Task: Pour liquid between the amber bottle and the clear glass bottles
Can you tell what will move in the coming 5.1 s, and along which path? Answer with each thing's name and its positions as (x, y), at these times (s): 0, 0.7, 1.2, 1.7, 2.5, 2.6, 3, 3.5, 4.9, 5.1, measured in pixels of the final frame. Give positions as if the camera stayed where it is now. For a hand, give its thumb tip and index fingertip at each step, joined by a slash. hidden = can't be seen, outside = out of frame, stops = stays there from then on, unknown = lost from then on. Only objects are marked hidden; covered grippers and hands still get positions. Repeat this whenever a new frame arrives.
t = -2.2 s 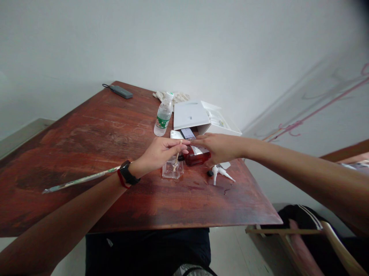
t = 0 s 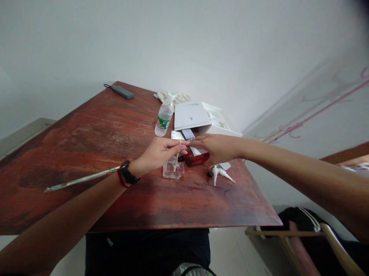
left hand: (186, 147)/(189, 155) (186, 147)/(190, 150) (184, 149)/(186, 152) (180, 153)/(184, 154) (177, 147)/(181, 144) (174, 142)/(178, 142) (175, 144)/(177, 146) stops

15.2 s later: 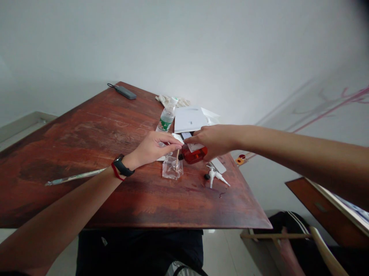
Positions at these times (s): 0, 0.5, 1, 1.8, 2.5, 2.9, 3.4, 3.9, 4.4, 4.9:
amber bottle: (194, 153) (194, 153) (194, 153) (192, 153) (192, 153) (194, 157) (199, 160) stops
wooden stick: (178, 157) (178, 157) (177, 157) (177, 157) (177, 157) (177, 158) (176, 156) (170, 157) stops
left hand: (182, 147)/(184, 148) (183, 147)/(184, 148) (182, 147)/(183, 148) (181, 147)/(183, 148) (181, 146)/(183, 148) (180, 146)/(182, 147) (180, 148)/(180, 141) (160, 142)/(158, 141) (149, 143)/(147, 143) (156, 147)/(151, 146)
right hand: (205, 160)/(188, 148) (205, 160)/(188, 149) (204, 161)/(188, 149) (206, 160)/(189, 151) (204, 161)/(190, 153) (204, 169)/(184, 153) (195, 169)/(199, 149) (192, 169)/(201, 149) (214, 158)/(215, 145) (208, 153)/(206, 150)

